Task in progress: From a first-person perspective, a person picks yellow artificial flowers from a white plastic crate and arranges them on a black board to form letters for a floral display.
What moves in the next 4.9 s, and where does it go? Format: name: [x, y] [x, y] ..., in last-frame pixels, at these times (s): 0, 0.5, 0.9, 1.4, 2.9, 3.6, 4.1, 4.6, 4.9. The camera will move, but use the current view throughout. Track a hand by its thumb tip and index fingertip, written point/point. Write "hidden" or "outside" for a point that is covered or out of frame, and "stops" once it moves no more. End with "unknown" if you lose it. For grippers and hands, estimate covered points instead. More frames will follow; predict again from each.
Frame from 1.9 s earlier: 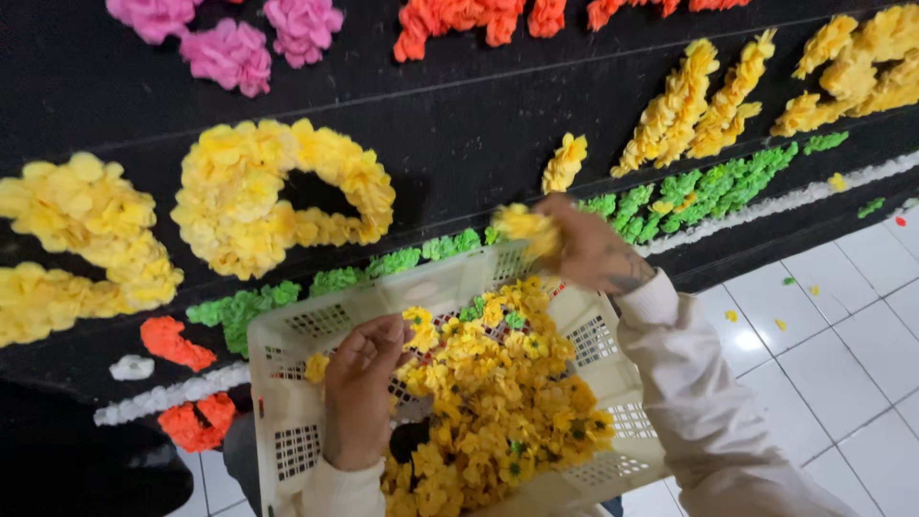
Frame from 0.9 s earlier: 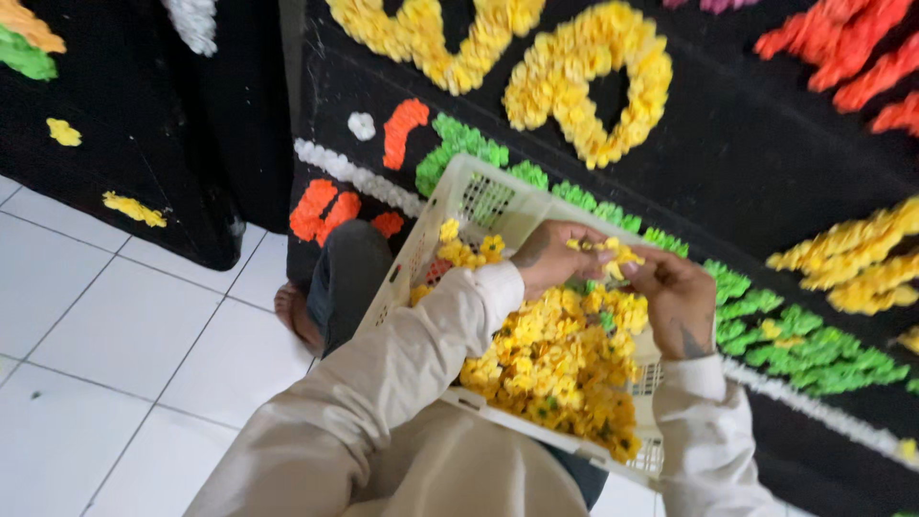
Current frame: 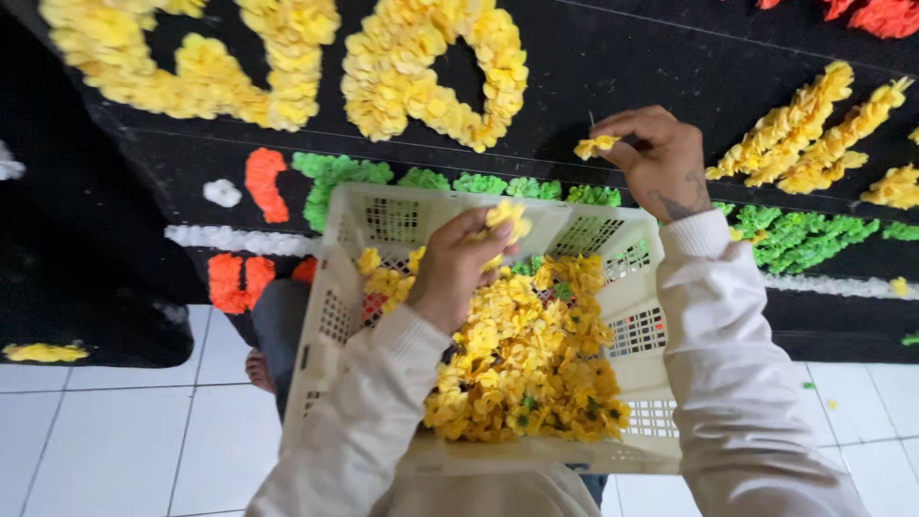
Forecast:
yellow artificial flower: [595, 146] [566, 130] [551, 108] [547, 116] stops
yellow artificial flower: hidden [506, 254] [510, 236] [579, 133] hidden hidden hidden hidden hidden
bunch of yellow artificial flowers: hidden hidden hidden hidden hidden hidden [495, 246] [479, 235] [454, 226]
yellow artificial flower: hidden hidden hidden hidden hidden hidden hidden [508, 232] [553, 187]
left hand: [513, 224]/[504, 214] [503, 253]/[502, 249] [506, 244]/[502, 241] [508, 219]/[503, 199] [494, 213]/[512, 216] [520, 358]/[520, 355] [512, 249]/[510, 239] [517, 241]/[501, 212] [484, 214]/[475, 197]
right hand: [590, 149]/[592, 136] [569, 128]/[568, 120] [551, 125]/[578, 126] [583, 121]/[581, 117] [558, 108]/[578, 108] [589, 96]/[591, 91] [522, 242]/[512, 222] [522, 245]/[516, 220] [561, 185]/[563, 167]

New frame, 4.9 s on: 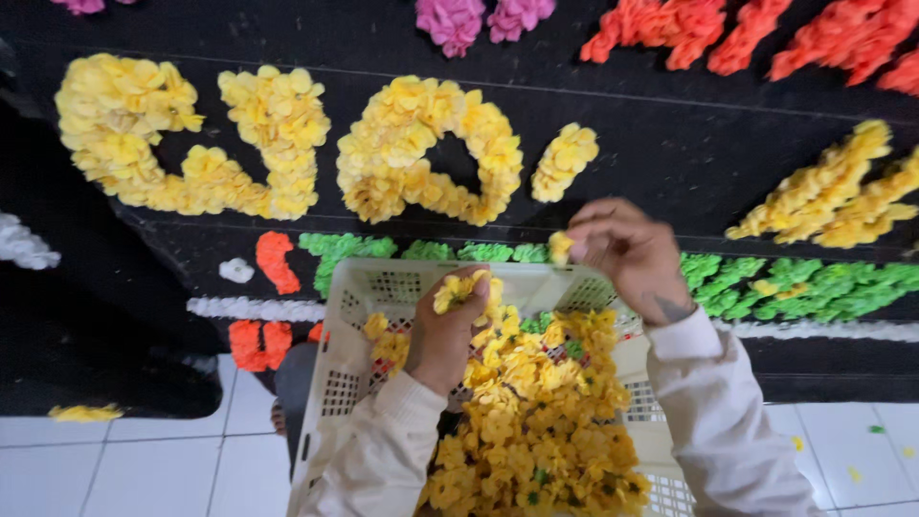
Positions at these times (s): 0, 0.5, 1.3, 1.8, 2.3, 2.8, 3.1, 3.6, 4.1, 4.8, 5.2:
bunch of yellow artificial flowers: [459, 290] [471, 298] [465, 290] [467, 295] [459, 298] [457, 293] [455, 296] [456, 284] [488, 286] hidden hidden
yellow artificial flower: [560, 248] [588, 127] hidden hidden hidden hidden hidden hidden hidden hidden hidden
yellow artificial flower: hidden hidden [603, 165] [596, 132] [593, 119] hidden hidden hidden hidden hidden hidden
yellow artificial flower: hidden hidden hidden hidden [513, 295] [626, 133] [616, 112] [606, 104] hidden hidden hidden
yellow artificial flower: hidden hidden hidden hidden hidden hidden hidden [499, 291] [553, 284] [631, 123] [635, 101]
left hand: [489, 278]/[481, 258] [506, 287]/[499, 281] [502, 289]/[497, 269] [498, 295]/[505, 280] [502, 301]/[489, 297] [502, 293]/[487, 267] [496, 291]/[485, 270] [494, 292]/[490, 271] [527, 292]/[526, 270] [492, 303]/[501, 284] [494, 296]/[489, 284]
right hand: [569, 246]/[569, 228] [593, 124]/[597, 124] [604, 173]/[612, 160] [604, 126]/[609, 122] [527, 269]/[522, 261] [618, 134]/[629, 120] [615, 111]/[623, 107] [504, 293]/[501, 272] [555, 295]/[549, 272] [628, 127]/[639, 117] [615, 115]/[652, 129]

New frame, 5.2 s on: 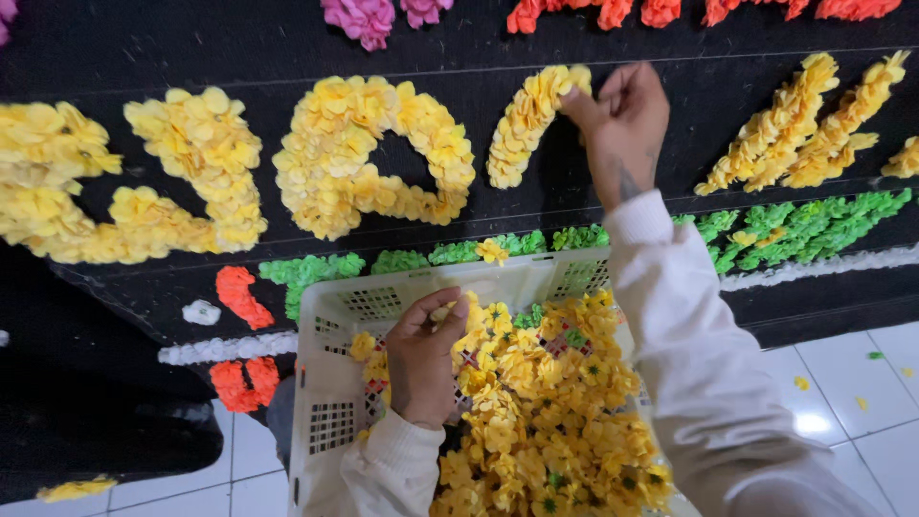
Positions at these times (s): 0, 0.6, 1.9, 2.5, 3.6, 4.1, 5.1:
yellow artificial flower: [459, 306] [520, 221] [507, 196] [498, 190] hidden hidden hidden
bunch of yellow artificial flowers: hidden hidden hidden [471, 320] [462, 312] [467, 320] [439, 312]
left hand: [466, 304]/[460, 292] [465, 300]/[460, 271] [529, 463]/[540, 476] [489, 302]/[480, 291] [476, 297]/[491, 309] [498, 312]/[497, 295] [463, 304]/[467, 281]
right hand: [556, 100]/[595, 109] [525, 216]/[522, 207] [502, 194]/[519, 190] [517, 303]/[509, 279] [515, 197]/[535, 197] [541, 224]/[537, 219] [527, 290]/[525, 272]

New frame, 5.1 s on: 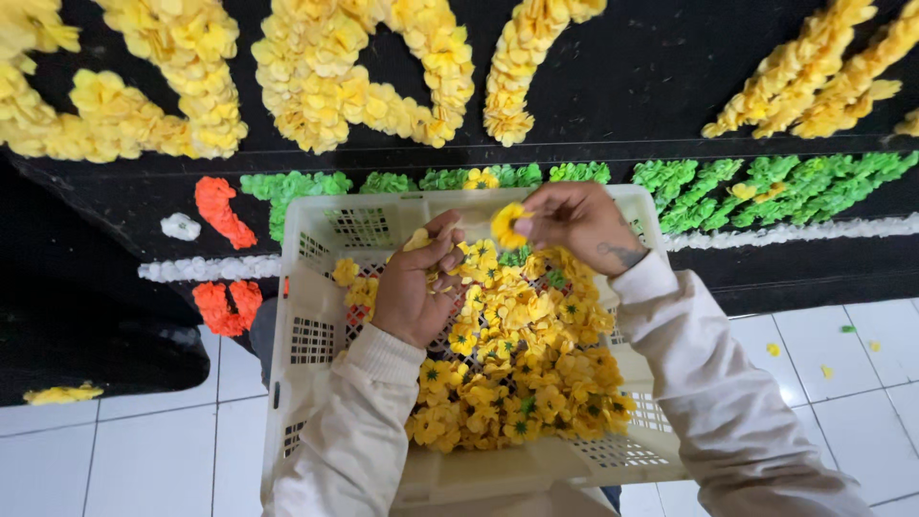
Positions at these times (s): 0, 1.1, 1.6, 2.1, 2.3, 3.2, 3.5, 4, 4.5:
bunch of yellow artificial flowers: [424, 244] [447, 244] [445, 251] [431, 261] [438, 262] [460, 239] [468, 264] [463, 248] [457, 251]
yellow artificial flower: [510, 224] [519, 127] [521, 129] [521, 129] [521, 129] hidden hidden hidden hidden
yellow artificial flower: hidden hidden hidden hidden hidden hidden [529, 192] [545, 143] [547, 127]
left hand: [448, 238]/[455, 216] [445, 234]/[466, 233] [462, 247]/[475, 231] [428, 234]/[450, 217] [429, 235]/[450, 216] [468, 245]/[460, 234] [469, 263]/[467, 238] [467, 245]/[468, 237] [474, 256]/[478, 255]
right hand: [514, 227]/[514, 208] [521, 149]/[533, 149] [548, 166]/[551, 152] [514, 221]/[511, 194] [480, 257]/[482, 241] [522, 154]/[539, 153] [529, 195]/[527, 177] [546, 146]/[549, 132] [516, 218]/[506, 211]

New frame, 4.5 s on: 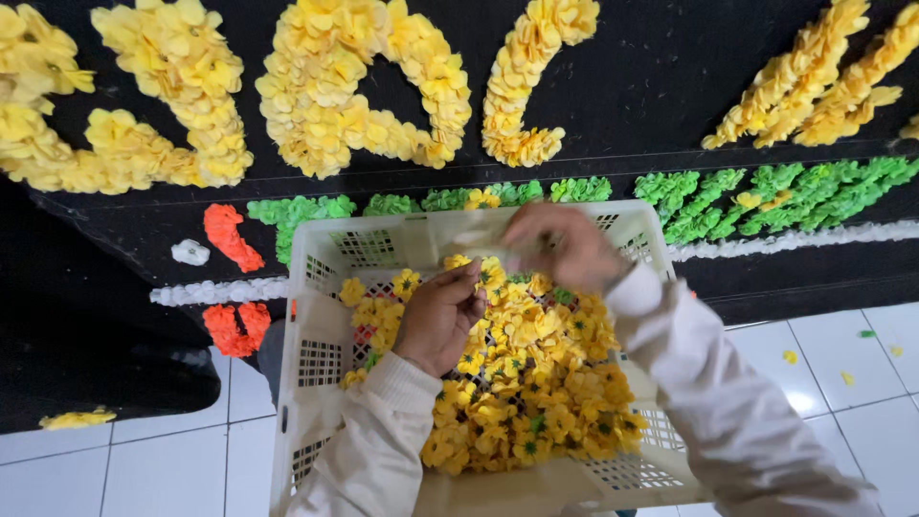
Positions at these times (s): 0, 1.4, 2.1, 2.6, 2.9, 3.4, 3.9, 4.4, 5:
bunch of yellow artificial flowers: hidden [507, 303] [503, 254] [504, 289] [496, 284] [473, 323] [488, 296] [470, 285] [470, 279]
yellow artificial flower: hidden hidden [550, 269] [583, 151] [573, 152] [565, 135] hidden hidden hidden
left hand: [479, 272]/[483, 271] [513, 303]/[509, 293] [522, 264]/[511, 253] [517, 291]/[508, 309] [514, 278]/[508, 298] [491, 272]/[496, 299] [493, 279]/[505, 265] [491, 269]/[492, 280] [484, 264]/[486, 254]
right hand: [519, 234]/[508, 227] [517, 306]/[507, 274] [552, 259]/[552, 244] [584, 152]/[586, 140] [568, 151]/[573, 138] [532, 238]/[525, 224] [587, 138]/[592, 126] [556, 159]/[577, 155] [589, 140]/[590, 126]

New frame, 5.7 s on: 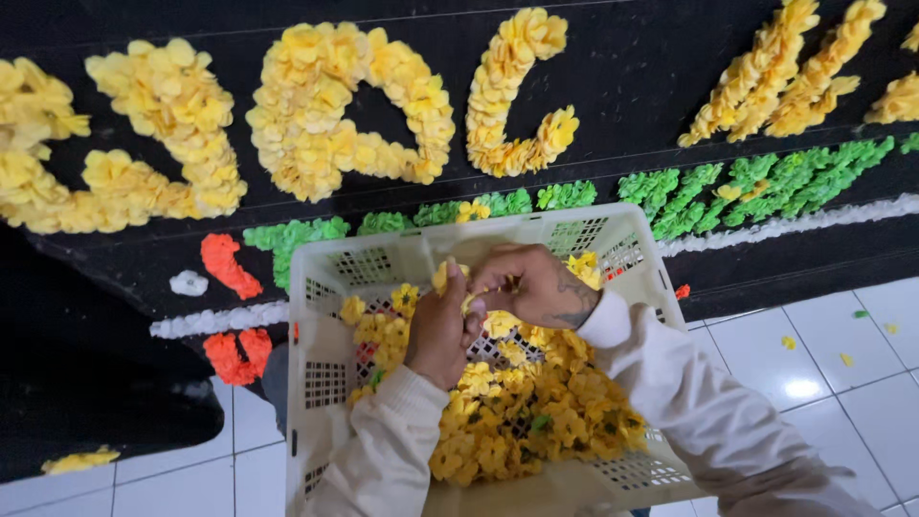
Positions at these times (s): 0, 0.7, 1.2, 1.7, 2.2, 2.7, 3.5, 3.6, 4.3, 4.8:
yellow artificial flower: hidden hidden [494, 260] [526, 134] [517, 120] hidden hidden hidden hidden hidden
yellow artificial flower: hidden hidden hidden hidden hidden [536, 146] [523, 102] hidden hidden hidden
yellow artificial flower: hidden hidden hidden hidden hidden hidden hidden [501, 247] [519, 96] hidden
yellow artificial flower: hidden hidden hidden hidden hidden hidden hidden [470, 297] [469, 278] [471, 262]
left hand: [452, 267]/[480, 287] [492, 295]/[479, 327] [473, 279]/[476, 263] [463, 280]/[459, 264] [470, 284]/[461, 264] [491, 353]/[488, 307] [480, 301]/[475, 324] [481, 304]/[486, 293] [471, 289]/[477, 271] [475, 271]/[476, 255]
right hand: [470, 309]/[470, 284] [526, 147]/[525, 140] [502, 245]/[489, 233] [532, 122]/[526, 108] [514, 140]/[524, 130] [541, 135]/[540, 131] [478, 292]/[463, 279] [499, 229]/[492, 225] [519, 100]/[537, 94] [522, 76]/[549, 84]

